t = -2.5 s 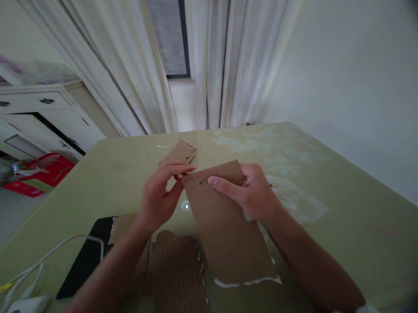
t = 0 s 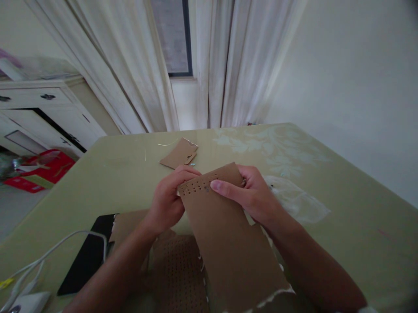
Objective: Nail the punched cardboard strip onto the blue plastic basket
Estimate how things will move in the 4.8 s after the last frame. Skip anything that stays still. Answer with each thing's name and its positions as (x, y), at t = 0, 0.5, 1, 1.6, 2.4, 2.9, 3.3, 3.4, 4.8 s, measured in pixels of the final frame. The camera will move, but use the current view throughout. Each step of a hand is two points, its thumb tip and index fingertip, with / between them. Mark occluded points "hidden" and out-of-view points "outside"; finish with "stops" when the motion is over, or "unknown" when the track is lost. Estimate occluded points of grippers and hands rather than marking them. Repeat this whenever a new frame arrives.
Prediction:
long punched cardboard strip: (229, 237) (226, 229) (227, 229) (225, 237) (229, 245) (213, 251) (218, 252) (219, 240) (210, 246)
small metal nail: hidden (172, 215) (158, 189) hidden hidden hidden hidden hidden hidden
small metal nail: hidden hidden hidden hidden hidden (201, 203) (208, 205) (182, 208) hidden
left hand: (199, 184)/(201, 182) (186, 199)/(189, 199) (154, 191)/(156, 191) (196, 187)/(200, 182) (200, 186)/(201, 183) (197, 204)/(201, 206) (198, 211)/(203, 214) (174, 193)/(176, 190) (204, 198)/(201, 193)
right hand: (209, 188)/(213, 185) (207, 184)/(211, 183) (214, 178)/(217, 181) (216, 182)/(214, 182) (211, 192)/(216, 191) (205, 202)/(210, 197) (200, 198)/(212, 199) (204, 191)/(215, 196) (214, 188)/(216, 191)

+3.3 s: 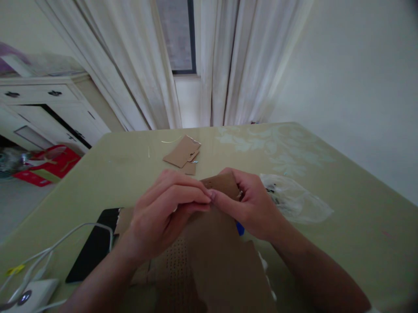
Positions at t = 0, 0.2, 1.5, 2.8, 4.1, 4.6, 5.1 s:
long punched cardboard strip: (221, 247) (221, 235) (213, 240) (217, 230) (217, 239) stops
small metal nail: (211, 200) (186, 203) hidden hidden hidden hidden hidden
left hand: (202, 206)/(206, 208) (178, 188)/(180, 185) (207, 194)/(204, 189) (178, 181)/(180, 169) unknown
right hand: (204, 193)/(214, 195) (207, 187)/(218, 192) (217, 184)/(219, 187) (215, 178)/(223, 185) (228, 179)/(228, 183) stops

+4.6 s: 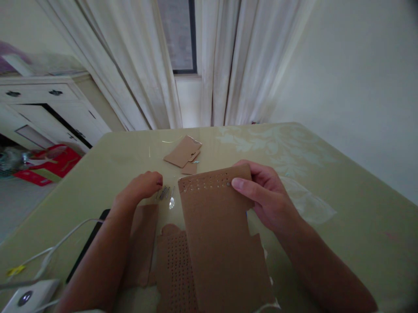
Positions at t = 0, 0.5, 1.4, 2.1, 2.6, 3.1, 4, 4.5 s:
long punched cardboard strip: (222, 239) (222, 240) (206, 246) (214, 247) (221, 246) (223, 231) (240, 246) (238, 248)
small metal nail: hidden hidden hidden hidden (219, 193) (168, 174) (164, 186) hidden
right hand: (232, 180)/(234, 185) (232, 181)/(232, 186) (221, 190)/(225, 196) (217, 200)/(231, 200) (218, 192)/(229, 195) (229, 172)/(234, 176) (241, 193)/(242, 190) (237, 193)/(239, 191)

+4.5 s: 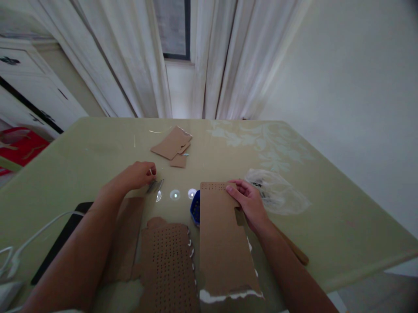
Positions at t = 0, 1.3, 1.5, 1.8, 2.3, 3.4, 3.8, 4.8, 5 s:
small metal nail: hidden hidden (154, 180) (162, 165) (202, 182) (202, 186) stops
left hand: (152, 177)/(153, 177) (152, 179)/(150, 180) (151, 179)/(150, 181) (163, 168)/(161, 168) (203, 180)/(200, 181) (204, 185)/(201, 185) stops
right hand: (226, 186)/(227, 185) (225, 189)/(226, 185) (222, 193)/(224, 186) (221, 194)/(222, 189) (220, 194)/(221, 190) stops

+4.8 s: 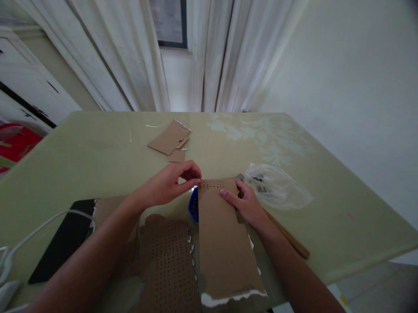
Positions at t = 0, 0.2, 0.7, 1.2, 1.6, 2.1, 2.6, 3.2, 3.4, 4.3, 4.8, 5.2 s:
hammer with wooden handle: (272, 219) (272, 219) (272, 219) (272, 219) (272, 219) (272, 219) (272, 219) (268, 216) (270, 219) hidden (274, 196) (271, 191)
left hand: (203, 181)/(199, 181) (203, 182)/(199, 182) (203, 182)/(199, 182) (203, 181)/(200, 181) (203, 182)/(200, 182) (203, 182)/(200, 182) (202, 185)/(200, 187) (200, 184)/(199, 184) (202, 183)/(200, 183) (204, 186)/(203, 187) (202, 188)/(202, 189) (201, 188)/(201, 190)
right hand: (220, 190)/(222, 188) (220, 190)/(222, 188) (220, 190)/(222, 187) (220, 190)/(222, 187) (220, 190)/(221, 187) (220, 190)/(221, 187) (241, 176)/(241, 178) (244, 197)/(244, 195) (246, 194)/(246, 194) (234, 173)/(239, 183) (223, 181)/(229, 188) (219, 182)/(224, 188)

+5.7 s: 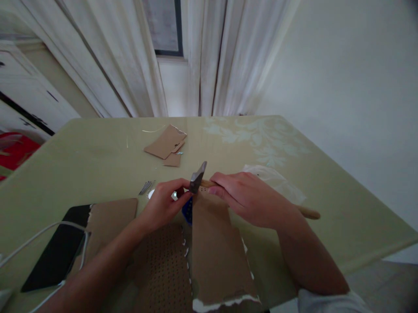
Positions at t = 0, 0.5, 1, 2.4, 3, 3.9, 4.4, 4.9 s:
long punched cardboard strip: (218, 244) (218, 244) (218, 244) (211, 240) (210, 239) (208, 241) stops
hammer with wooden handle: (238, 192) (240, 190) (243, 191) (234, 180) (232, 181) (234, 184) (229, 176) (229, 181)
right hand: (208, 188)/(216, 194) (207, 188)/(215, 194) (208, 188)/(217, 195) (204, 189)/(213, 181) (206, 180)/(214, 187) (203, 188)/(212, 184) (203, 173)/(209, 179) (203, 181)/(211, 189)

